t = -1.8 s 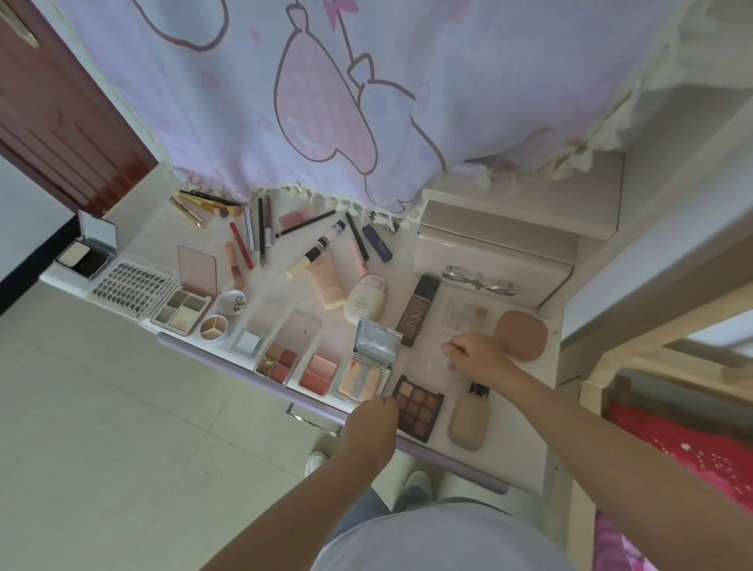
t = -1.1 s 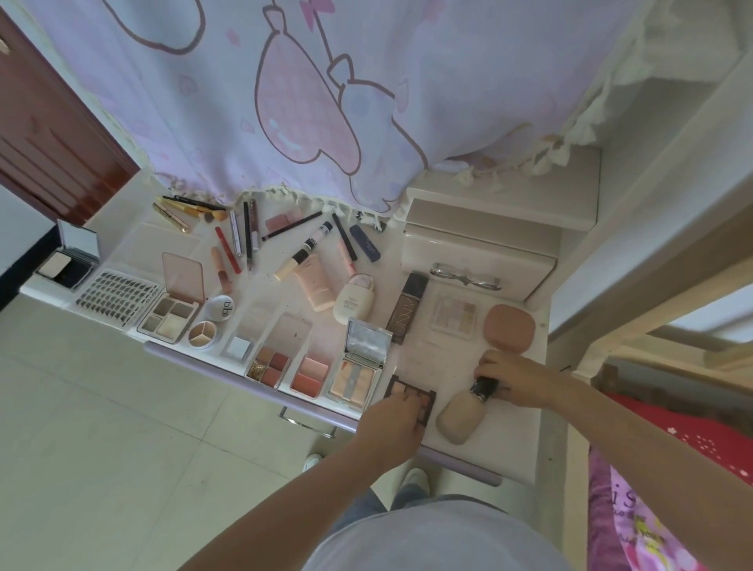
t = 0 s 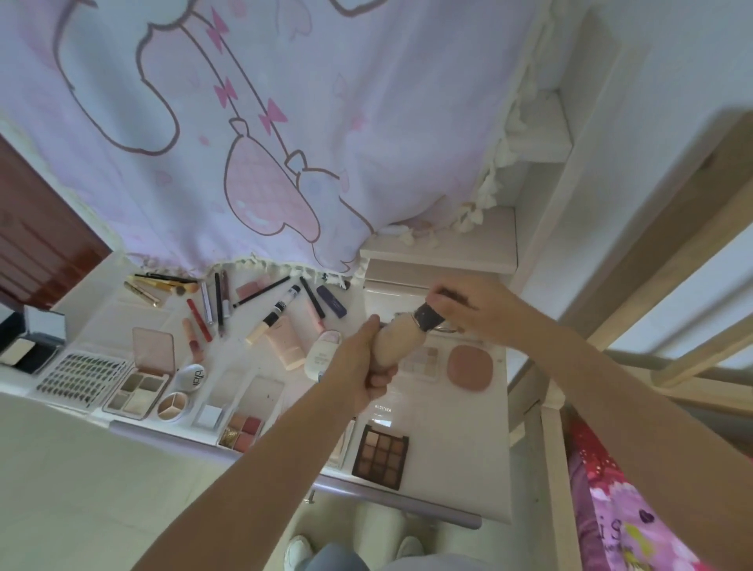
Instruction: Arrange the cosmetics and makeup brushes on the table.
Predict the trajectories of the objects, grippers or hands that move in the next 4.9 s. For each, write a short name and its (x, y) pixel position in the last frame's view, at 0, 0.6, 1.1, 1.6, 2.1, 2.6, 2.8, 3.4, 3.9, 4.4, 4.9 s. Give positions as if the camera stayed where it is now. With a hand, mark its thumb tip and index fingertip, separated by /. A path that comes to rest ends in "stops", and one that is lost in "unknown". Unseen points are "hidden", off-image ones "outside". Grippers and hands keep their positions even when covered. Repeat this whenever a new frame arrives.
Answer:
beige foundation bottle with black cap: (406, 333) (384, 354) (380, 367) (386, 368) (459, 409) (456, 442) (446, 441) stops
round pink powder compact: (469, 367) (469, 367) (469, 367) (469, 367) (469, 367) (469, 367) (469, 367) (461, 368) (443, 285) (435, 196) (452, 208)
left hand: (378, 319)/(393, 345) (349, 326)/(363, 351) (346, 340)/(360, 374) (351, 342)/(364, 375) (424, 399)/(427, 416) (388, 421)/(392, 416) (391, 411)/(398, 407) (399, 366)/(408, 346) (426, 301)/(431, 262) (415, 179)/(424, 169) (432, 222)/(421, 200)
right hand: (421, 287)/(431, 315) (408, 313)/(412, 338) (418, 357)/(404, 327) (420, 353)/(417, 305) (437, 431)/(439, 416) (445, 460)/(449, 436) (438, 457)/(441, 429) (460, 392)/(459, 344) (425, 305)/(435, 262) (448, 222)/(444, 168) (445, 227)/(447, 185)

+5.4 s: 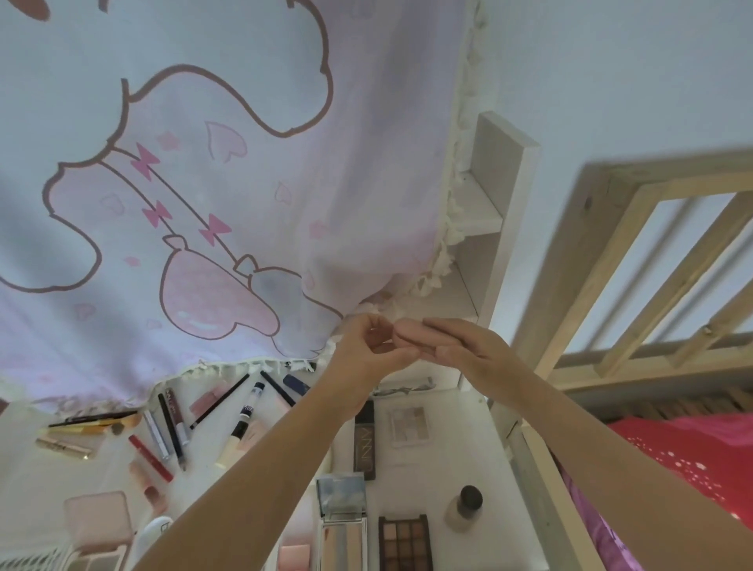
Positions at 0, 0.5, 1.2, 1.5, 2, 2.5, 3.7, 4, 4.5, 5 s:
round pink powder compact: (424, 336) (451, 383) (463, 445) (460, 439) stops
small clear eyeshadow palette: (407, 425) (407, 425) (407, 425) (407, 425) (400, 430) (390, 380) (371, 335) (370, 351) (386, 406) (406, 439)
left hand: (417, 357)/(398, 332) (432, 423)/(438, 375) (448, 458)/(449, 445) (423, 434)/(419, 418) (354, 428)/(353, 419) (380, 392)/(367, 360) (340, 336)/(353, 330) (358, 344)/(363, 332) (373, 411)/(376, 382) (409, 427)/(400, 421)
right hand: (435, 346)/(408, 324) (467, 338)/(462, 356) (476, 406)/(471, 421) (477, 404)/(473, 392) (416, 443)/(400, 423) (399, 398)/(378, 367) (394, 354)/(378, 331) (392, 369)/(385, 352) (403, 395)/(395, 383) (417, 382)/(417, 400)

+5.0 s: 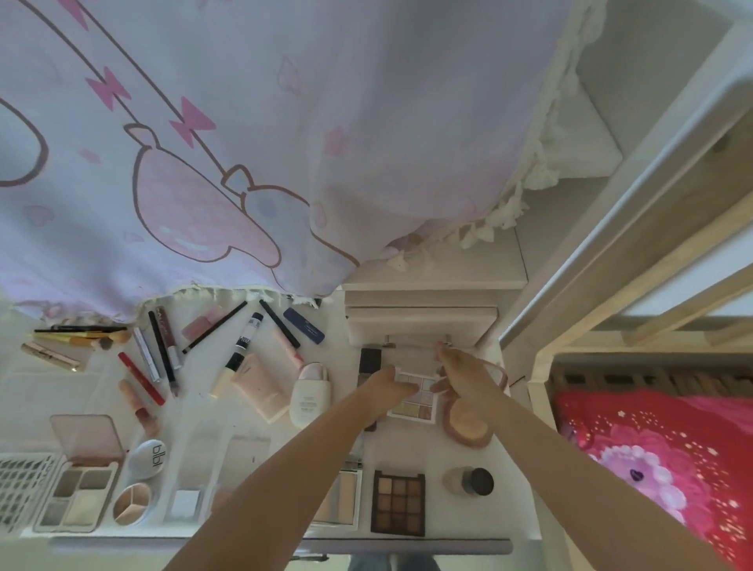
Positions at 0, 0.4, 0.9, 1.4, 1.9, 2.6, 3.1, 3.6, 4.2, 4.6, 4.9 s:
small clear eyeshadow palette: (414, 397) (419, 410) stops
dark rectangular foundation bottle: (368, 374) (368, 374) (369, 379) (363, 371) (366, 303) (319, 287) (360, 356) (375, 367) (372, 375) (360, 387) (358, 387)
left hand: (420, 388)/(409, 377) (405, 390)/(403, 386) (383, 398)/(362, 396) (347, 393)/(342, 383) (367, 332)/(352, 301) (317, 309)/(308, 286) (361, 380)/(348, 350) (365, 384)/(364, 369) (365, 391)/(365, 369) (312, 399)/(310, 375) (313, 404)/(292, 388)
right hand: (435, 341)/(431, 357) (431, 362)/(435, 370) (433, 378)/(433, 389) (391, 349)/(390, 347) (369, 264)/(372, 278) (448, 226)/(448, 237) (391, 329)/(390, 324) (394, 361)/(392, 347) (377, 370)/(376, 350) (358, 384)/(354, 359) (351, 392)/(351, 350)

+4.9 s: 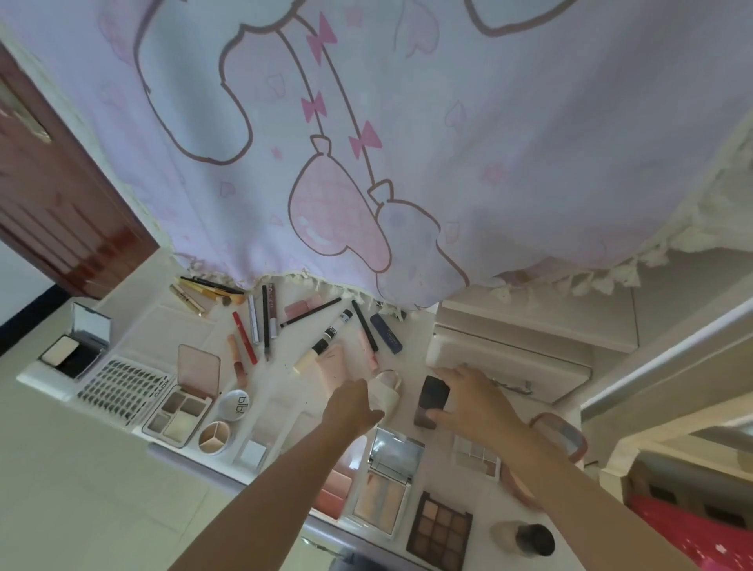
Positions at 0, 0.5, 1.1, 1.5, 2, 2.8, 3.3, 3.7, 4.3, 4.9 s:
white oval bottle with metallic cap: (382, 397) (386, 377) (353, 274) (324, 261) (336, 268) (344, 325) (362, 349) (381, 351) (373, 378) (372, 394)
peach cosmetic tube: (332, 367) (332, 367) (332, 367) (332, 367) (332, 367) (332, 367) (332, 367) (332, 367) (332, 367) (335, 386)
left hand: (381, 406)/(365, 385) (387, 403)/(375, 364) (333, 249)/(343, 241) (320, 224)/(327, 248) (313, 277)/(329, 237) (335, 332)/(347, 305) (352, 353)/(362, 339) (360, 359)/(372, 343) (322, 377)/(351, 362) (326, 386)/(351, 367)
right hand: (424, 404)/(431, 366) (437, 376)/(445, 358) (377, 255)/(374, 284) (317, 258)/(324, 262) (356, 244)/(343, 274) (361, 340)/(345, 307) (387, 347)/(365, 314) (367, 362)/(409, 294) (378, 381)/(377, 360) (363, 404)/(374, 354)

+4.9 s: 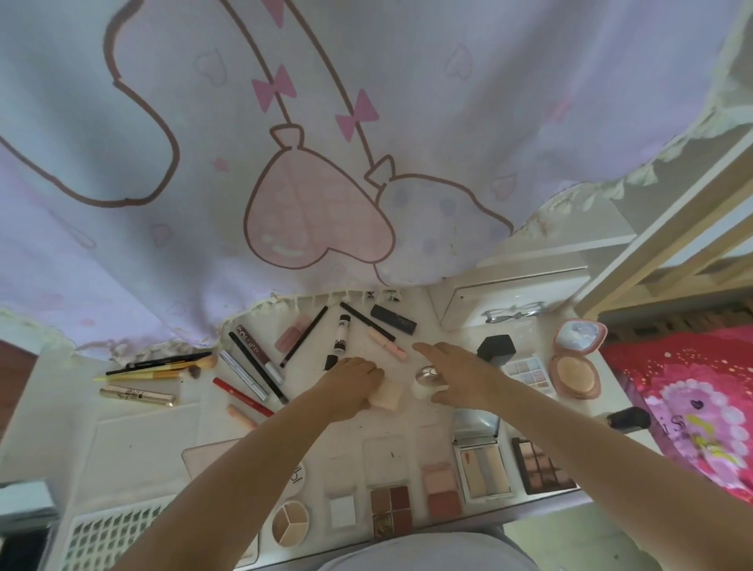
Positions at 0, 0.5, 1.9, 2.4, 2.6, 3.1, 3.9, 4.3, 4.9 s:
peach cosmetic tube: (385, 393) (394, 325) (358, 347) (397, 335) (420, 340) (420, 346) (421, 356) stops
navy rectangular makeup stick: (393, 319) (393, 319) (393, 319) (393, 319) (393, 319) (393, 319) (388, 317) (369, 310) (362, 324)
pink makeup pen: (387, 345) (387, 345) (387, 345) (387, 345) (387, 345) (387, 345) (344, 340) stops
left hand: (372, 398)/(383, 367) (391, 339)/(387, 276) (365, 356)/(354, 347) (395, 355)/(387, 328) (413, 358)/(411, 335) (438, 361)/(434, 340) (332, 341)/(336, 330) (356, 312)/(352, 284) (353, 348)/(348, 322)
right hand: (428, 394)/(410, 342) (411, 313)/(406, 300) (392, 334)/(372, 332) (420, 331)/(411, 327) (437, 339)/(439, 347) (449, 344)/(453, 345) (407, 320)/(402, 314) (377, 315)/(378, 314) (383, 318)/(386, 310)

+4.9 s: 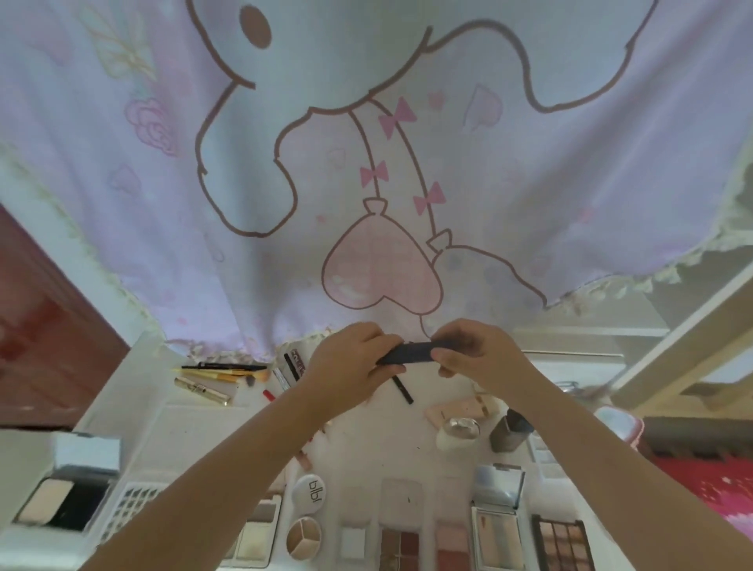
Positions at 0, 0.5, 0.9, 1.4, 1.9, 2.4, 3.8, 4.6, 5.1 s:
navy rectangular makeup stick: (408, 353) (325, 417) (347, 384) (357, 388) (408, 361) hidden (411, 345) stops
black eyebrow pencil: (401, 389) (401, 389) (401, 389) (401, 389) (401, 389) (401, 389) (353, 343) (302, 288) (326, 318)
beige concealer tube with black cap: (340, 382) (340, 382) (340, 382) (340, 382) (340, 382) (352, 402) (343, 400) stops
left hand: (397, 373)/(396, 351) (329, 442)/(325, 423) (338, 399)/(337, 381) (338, 391)/(348, 384) (369, 371)/(376, 360) (362, 381)/(364, 381) (340, 336)/(347, 322) (285, 288)/(281, 300) (310, 314)/(301, 327)
right hand: (426, 351)/(430, 344) (441, 372)/(442, 368) (370, 383)/(368, 376) (363, 400)/(368, 390) (415, 368)/(420, 373) (442, 370)/(443, 367) (369, 341)/(360, 347) (394, 290)/(380, 285) (381, 306)/(370, 302)

